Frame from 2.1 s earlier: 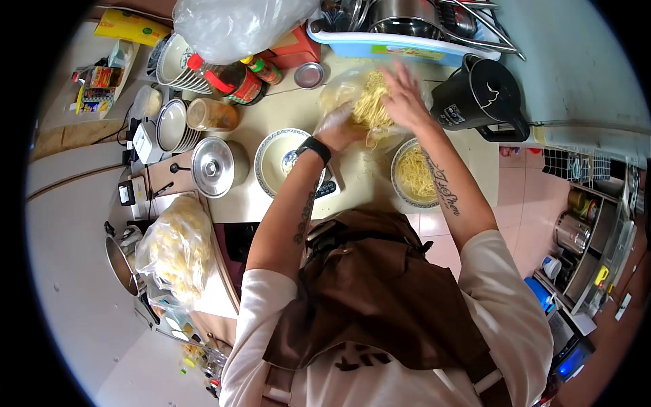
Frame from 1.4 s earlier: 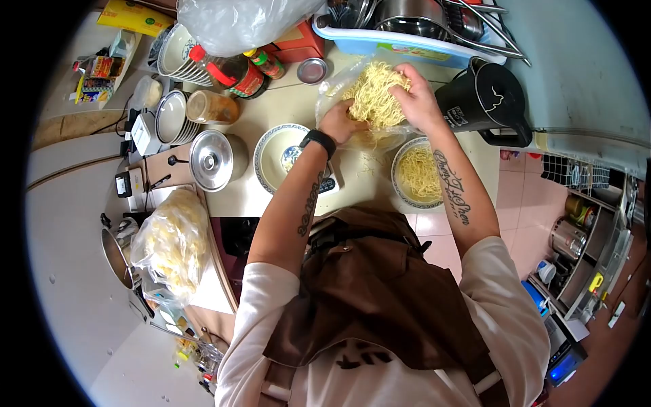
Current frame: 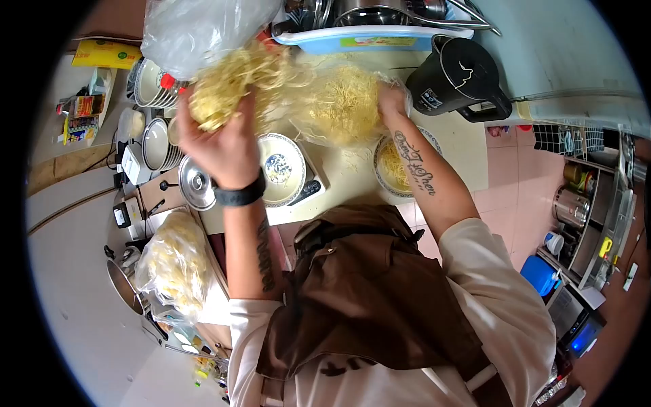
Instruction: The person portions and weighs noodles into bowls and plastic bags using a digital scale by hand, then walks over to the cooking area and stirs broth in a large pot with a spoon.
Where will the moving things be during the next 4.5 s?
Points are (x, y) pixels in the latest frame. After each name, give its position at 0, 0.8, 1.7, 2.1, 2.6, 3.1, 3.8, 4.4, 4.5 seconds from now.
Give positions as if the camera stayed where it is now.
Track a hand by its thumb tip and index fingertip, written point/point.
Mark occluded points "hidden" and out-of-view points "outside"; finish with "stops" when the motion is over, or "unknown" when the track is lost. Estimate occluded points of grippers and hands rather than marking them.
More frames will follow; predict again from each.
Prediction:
portion of yellow noodles: (234, 86) (222, 163) (271, 170) stops
left hand: (248, 87)/(215, 73) (215, 172)/(201, 161) (314, 137)/(312, 131) (257, 188)/(254, 184) (278, 199)/(276, 193) (296, 211)/(294, 206) (304, 217)/(302, 212) (308, 224)/(306, 220) (320, 217)/(319, 213)
right hand: (380, 78)/(383, 81) (343, 63)/(350, 48) (339, 116)/(327, 103) (367, 139)/(362, 136) (369, 103)/(370, 96) (460, 91)/(464, 59) (384, 104)/(380, 94) (411, 162)/(411, 153) (415, 161)/(415, 154)

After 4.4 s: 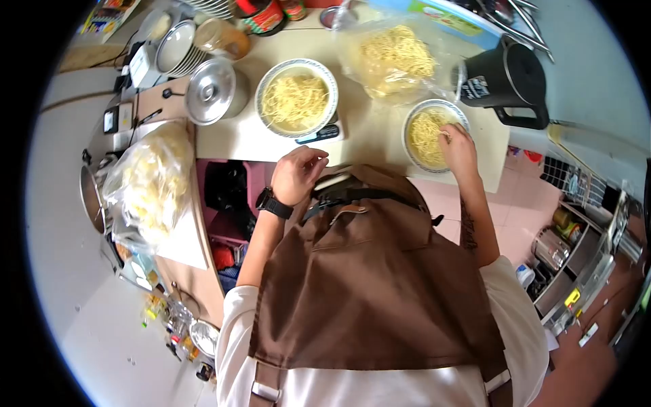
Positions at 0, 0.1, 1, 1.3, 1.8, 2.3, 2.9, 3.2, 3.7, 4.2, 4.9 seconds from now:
left hand: (325, 162)/(324, 157) (342, 157)/(342, 152) (320, 182)/(317, 185) (377, 200)/(372, 197) (478, 223)/(474, 222) (525, 209)/(520, 204) (575, 214)/(574, 214) (575, 218)/(573, 218) (602, 208)/(601, 208) (591, 226)/(590, 226) (582, 249)/(580, 249)
right hand: (442, 137)/(444, 129) (449, 137)/(450, 130) (394, 158)/(395, 155) (431, 238)/(430, 233) (506, 302)/(505, 297) (486, 293)/(484, 289) (552, 278)/(550, 277) (583, 269)/(581, 269) (618, 243)/(620, 243) (617, 242)/(620, 241) (618, 237)/(618, 231)

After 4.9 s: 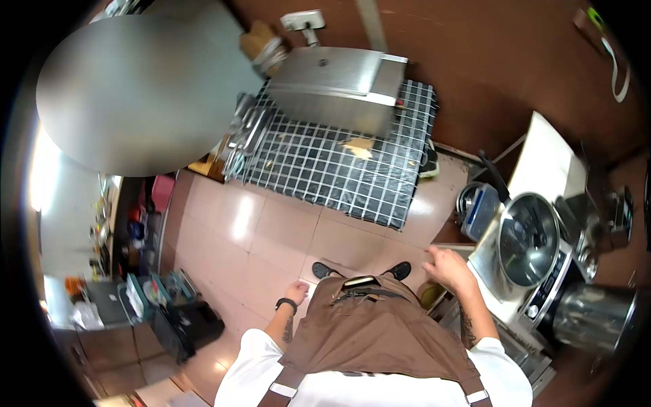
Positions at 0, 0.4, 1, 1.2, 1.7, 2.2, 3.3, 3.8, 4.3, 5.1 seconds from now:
small clear plastic bag: hidden hidden hidden hidden hidden hidden (122, 88) (119, 131) (122, 140) (130, 143)
left hand: (308, 284)/(308, 286) (281, 324)/(283, 324) (236, 314)/(239, 316) (213, 298)/(216, 300) (169, 252)/(170, 253) (136, 213)/(137, 213) (120, 144)/(121, 143) (118, 130)/(122, 127) (121, 134)/(122, 135) (131, 141)/(132, 140)
right hand: (425, 265)/(430, 251) (325, 235)/(329, 227) (257, 227)/(262, 226) (214, 198)/(218, 195) (160, 179)/(163, 178) (134, 119)/(135, 117) (122, 92)/(123, 91) (119, 136)/(118, 136) (125, 138)/(125, 138) (128, 143)/(128, 143)

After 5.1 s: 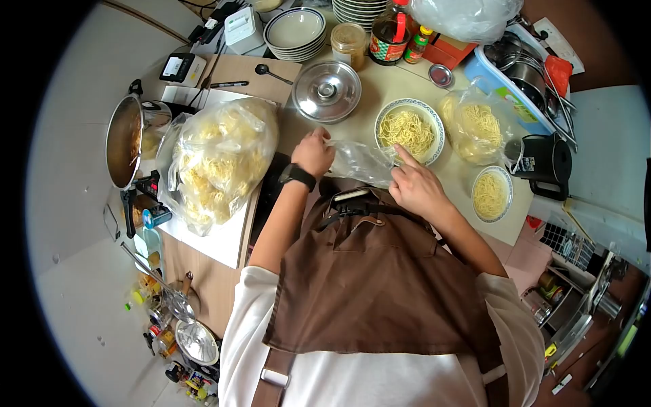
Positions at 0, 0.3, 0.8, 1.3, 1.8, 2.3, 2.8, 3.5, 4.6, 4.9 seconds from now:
portion of yellow noodles: (406, 131) (406, 131) (406, 131) (406, 131) (406, 131) (403, 130) (405, 135) (402, 119) (418, 156) (418, 153)
small clear plastic bag: (361, 163) (371, 169) (362, 164) (323, 156) (326, 168) (350, 158) (362, 131) (392, 126) (420, 150) (420, 147)
left hand: (328, 143)/(325, 136) (369, 166)/(356, 153) (339, 155)/(338, 152) (333, 168)/(345, 157) (298, 159)/(298, 153) (310, 159)/(311, 154) (331, 147)/(327, 129) (427, 169)/(430, 149) (430, 122)/(440, 114) (432, 115)/(434, 108)
right hand: (396, 180)/(402, 182) (391, 178)/(395, 174) (393, 172)/(391, 167) (329, 150)/(322, 130) (344, 184)/(352, 162) (390, 132)/(408, 111) (406, 135)/(405, 119) (413, 111)/(398, 110) (423, 129)/(428, 108) (434, 123)/(421, 117)

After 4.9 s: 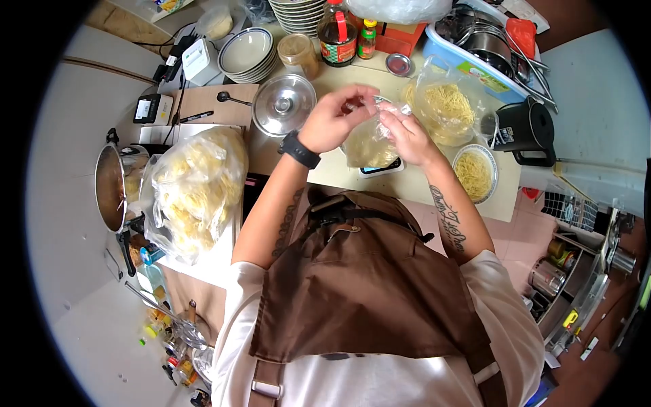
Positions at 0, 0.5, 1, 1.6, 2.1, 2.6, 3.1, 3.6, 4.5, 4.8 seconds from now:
portion of yellow noodles: (372, 149) (369, 156) (361, 159) (338, 164) (295, 116) (351, 207) (195, 217) (199, 213) stops
small clear plastic bag: (372, 142) (377, 145) (370, 148) (345, 152) (299, 117) (356, 205) (201, 217) stops
large plastic bag of packed noodle portions: (195, 193) (195, 193) (195, 193) (195, 193) (195, 193) (195, 193) (190, 188) (185, 206) (196, 195) (196, 195)
long metal spoon: hidden hidden hidden hidden hidden hidden hidden (109, 223) (107, 196) (109, 193)
left hand: (374, 107)/(378, 100) (358, 117)/(361, 115) (343, 152)/(345, 143) (315, 117)/(330, 136) (248, 109)/(252, 115) (325, 209)/(333, 197) (168, 255)/(169, 250) (157, 277)/(152, 271) (223, 274)/(224, 274) (226, 272)/(226, 272)
right hand: (383, 114)/(369, 111) (367, 120)/(357, 111) (355, 134)/(350, 140) (326, 129)/(330, 129) (325, 207)/(348, 211) (348, 229)/(314, 196) (180, 224)/(162, 221) (121, 218)/(111, 209) (104, 190)/(106, 183) (95, 180)/(102, 181)

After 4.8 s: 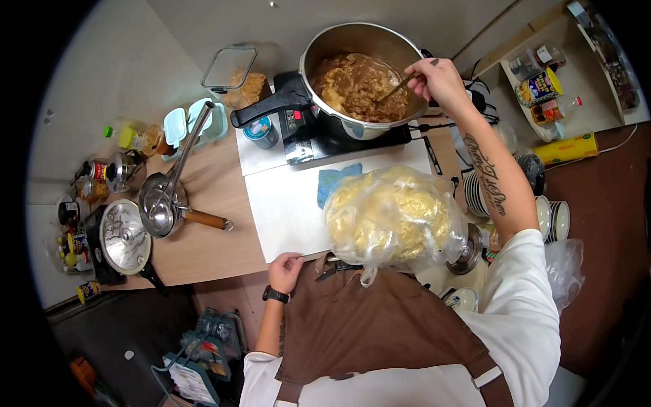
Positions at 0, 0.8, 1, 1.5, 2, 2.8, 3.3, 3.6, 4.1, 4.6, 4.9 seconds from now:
long metal spoon: (394, 92) (416, 108) (395, 98) (386, 69) (395, 104) (402, 106) (401, 90) (419, 111) (378, 58) (389, 102) (376, 64)
left hand: (300, 259)/(298, 257) (298, 260)/(295, 257) (296, 258)/(294, 256) (293, 254)/(292, 255) (285, 248)/(287, 252) stops
right hand: (416, 65)/(407, 73) (417, 79)/(416, 90) (422, 67)/(412, 80) (405, 92)/(401, 84) (423, 71)/(415, 84) (417, 82)/(414, 92) (408, 86)/(403, 76) (417, 85)/(415, 89) (413, 70)/(406, 63) (424, 78)/(413, 84) (419, 71)/(409, 64)

